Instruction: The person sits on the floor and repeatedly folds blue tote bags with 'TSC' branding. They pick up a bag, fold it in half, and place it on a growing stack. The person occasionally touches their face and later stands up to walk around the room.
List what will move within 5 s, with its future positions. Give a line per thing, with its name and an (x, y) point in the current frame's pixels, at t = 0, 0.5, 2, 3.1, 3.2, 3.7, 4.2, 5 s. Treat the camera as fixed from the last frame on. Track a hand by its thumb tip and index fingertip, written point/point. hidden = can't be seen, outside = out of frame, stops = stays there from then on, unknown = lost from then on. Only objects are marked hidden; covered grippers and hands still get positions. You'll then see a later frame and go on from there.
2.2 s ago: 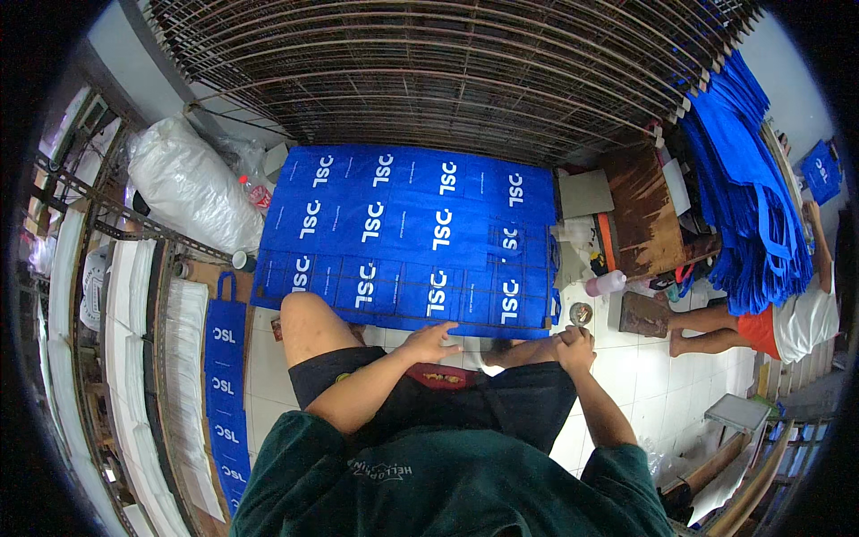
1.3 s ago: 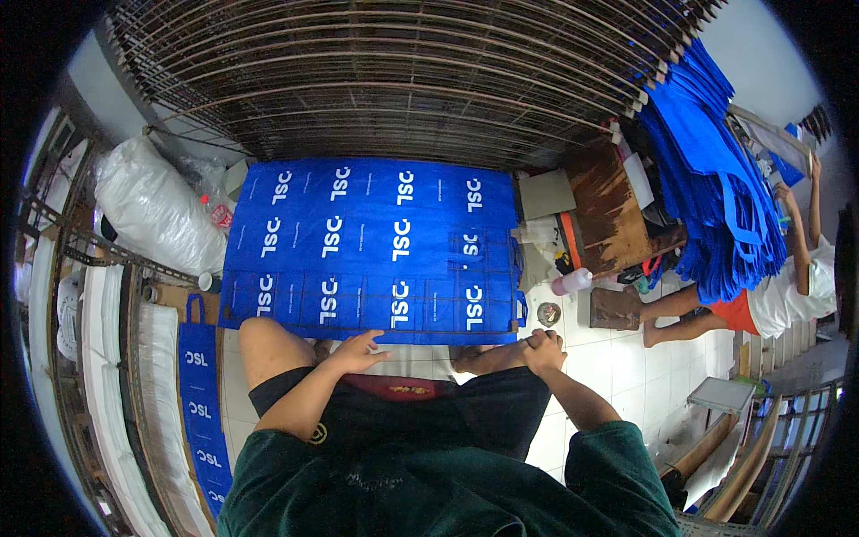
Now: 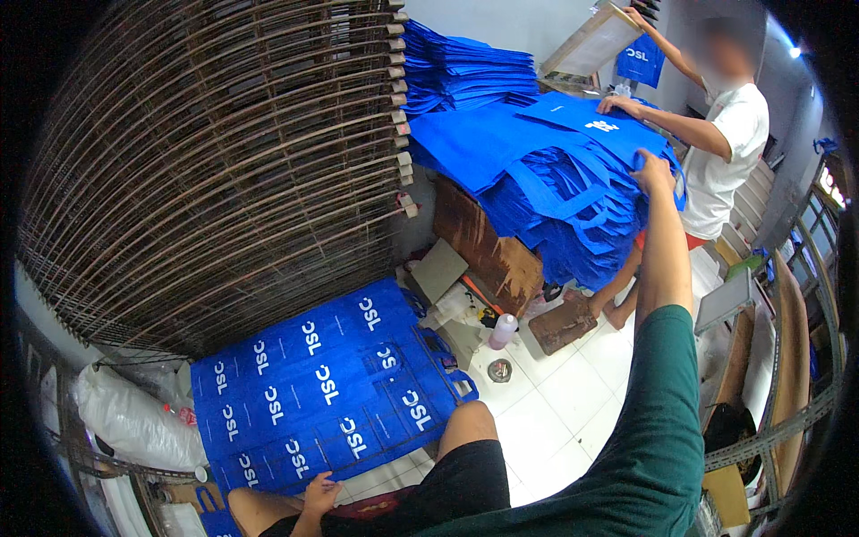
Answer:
blue tote bag with white logo: (584, 124) (598, 114) (354, 448) (386, 364) stops
left hand: (342, 486)/(330, 475) (361, 468)/(351, 454) (307, 470)/(309, 462) (359, 411)/(351, 408) stops
right hand: (636, 174)/(643, 149) (674, 115)/(678, 103) (417, 414)/(414, 407) (451, 364)/(451, 358) (452, 364)/(452, 359) (454, 366)/(455, 364) (455, 365)/(452, 364) (447, 367)/(451, 364)

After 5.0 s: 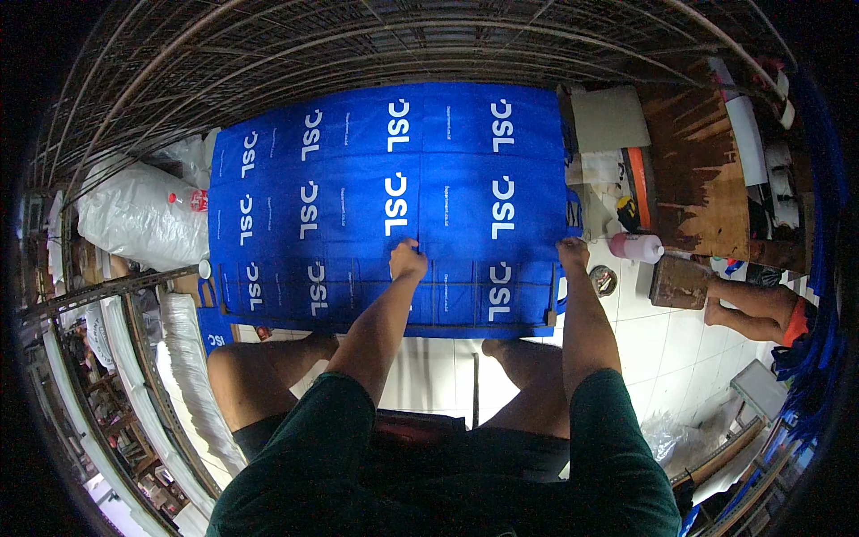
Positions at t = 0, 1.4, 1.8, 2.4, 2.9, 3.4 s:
left hand: (420, 256)/(414, 245) (393, 381)/(384, 355) (383, 376)/(374, 358) (396, 388)/(389, 364) (297, 507)/(440, 477) (183, 344)/(197, 326)

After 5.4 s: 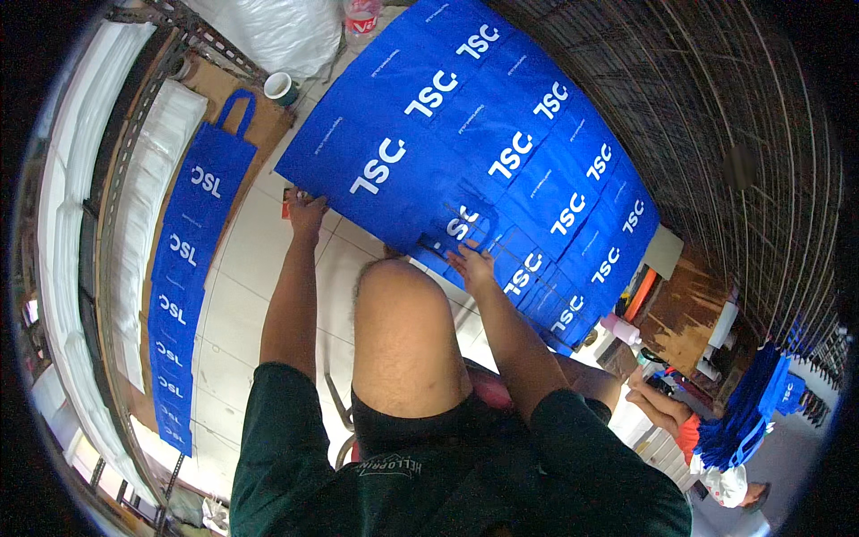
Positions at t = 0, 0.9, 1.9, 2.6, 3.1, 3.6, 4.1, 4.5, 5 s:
left hand: (322, 197)/(304, 182) (283, 226)/(249, 198) (508, 364)/(514, 330) (510, 366)/(515, 332) (512, 366)/(515, 332) (517, 372)/(522, 338) (515, 368)/(517, 335) (494, 369)/(495, 348) (503, 375)/(505, 360)
right hand: (460, 244)/(459, 237) (599, 382)/(612, 370) (534, 433)/(569, 409) (531, 434)/(569, 412) (532, 438)/(572, 415) (535, 444)/(575, 418) (550, 462)/(581, 427) (549, 465)/(579, 423) (547, 460)/(578, 421)

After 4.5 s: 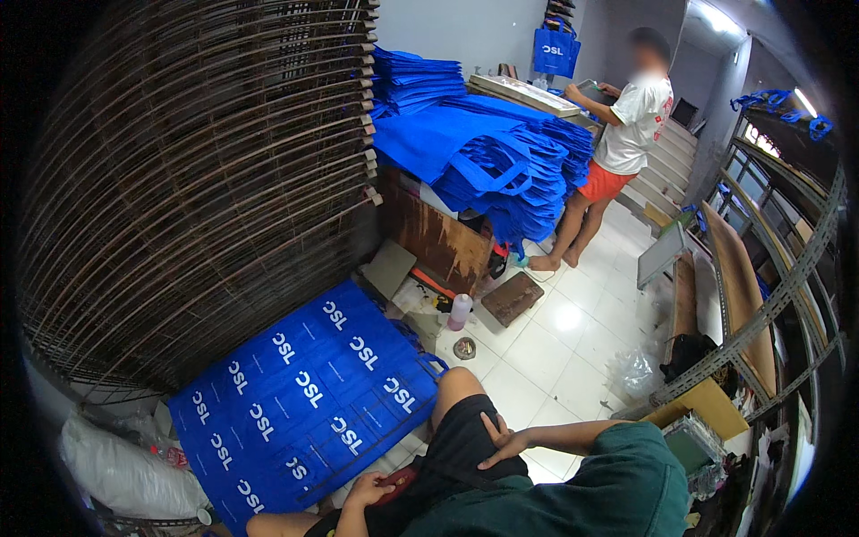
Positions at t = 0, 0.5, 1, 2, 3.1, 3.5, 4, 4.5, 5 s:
left hand: (394, 488)/(385, 478) (395, 485)/(388, 478) (398, 487)/(391, 479) (358, 516)/(353, 503) (550, 383)/(536, 385) (606, 390)/(598, 391) (618, 391)/(616, 390) (670, 492)/(665, 489) outside
right hand: (482, 477)/(480, 420) (482, 474)/(477, 420) (476, 478)/(471, 427) (497, 478)/(507, 463) outside (615, 505)/(609, 522) (657, 531)/outside outside outside

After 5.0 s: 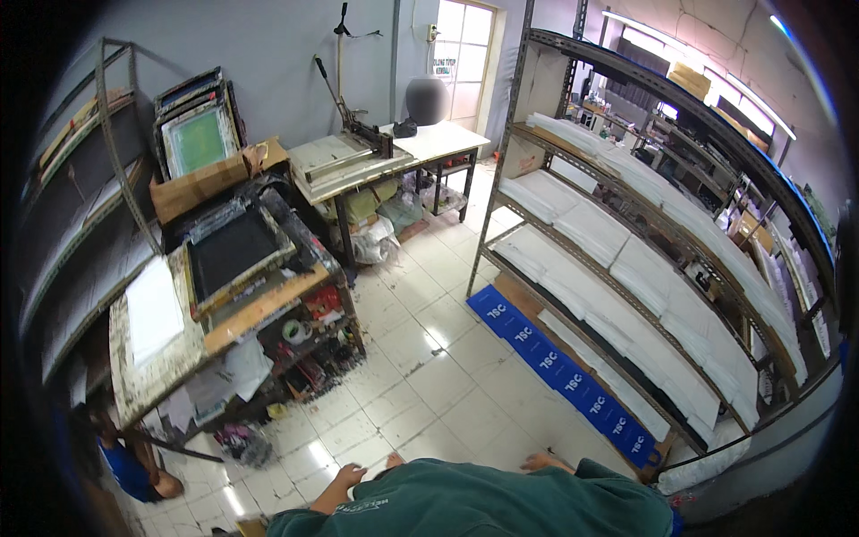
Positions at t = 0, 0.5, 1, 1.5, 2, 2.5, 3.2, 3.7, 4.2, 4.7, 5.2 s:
left hand: (366, 470)/(358, 467) (337, 363)/(329, 367) (363, 333)/(360, 337) (391, 212)/(388, 221) (451, 165)/(451, 168) (487, 145)/(488, 146) (496, 141)/(494, 145) (476, 151)/(474, 152) (533, 126)/(532, 128) (536, 137)/(534, 139) (563, 133)/(562, 135)
right hand: (521, 459)/(524, 448) (512, 401)/(516, 396) (458, 220)/(462, 217) (470, 211)/(482, 215) (498, 214)/(504, 222) (514, 182)/(519, 188) (527, 160)/(529, 164) (550, 146)/(552, 147) (560, 149)/(562, 152) (591, 146)/(594, 147) (589, 150)/(591, 153)

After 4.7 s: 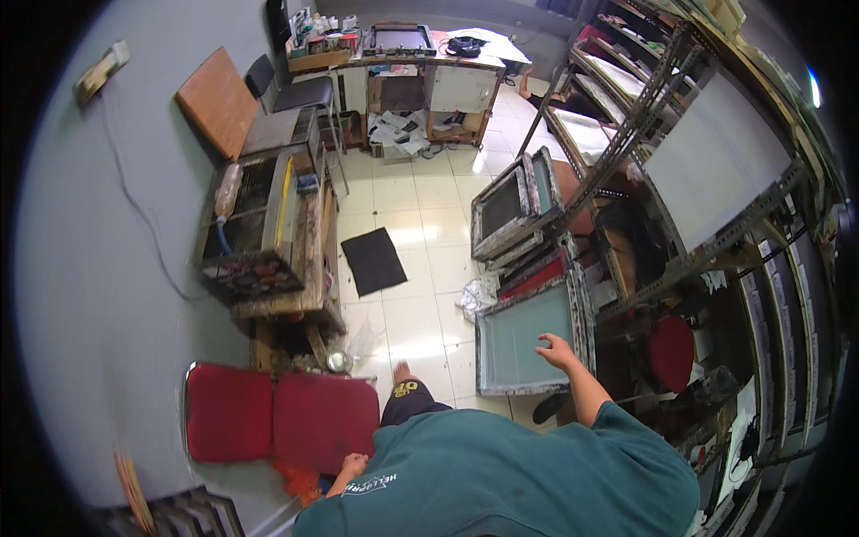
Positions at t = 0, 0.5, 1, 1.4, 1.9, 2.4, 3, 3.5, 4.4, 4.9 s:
left hand: (367, 456)/(366, 459) (378, 303)/(376, 304) (466, 349)/(462, 345) (515, 466)/(518, 458) outside outside outside unknown
right hand: (536, 351)/(539, 337) (530, 360)/(532, 351) (444, 497)/(451, 491) outside outside outside unknown

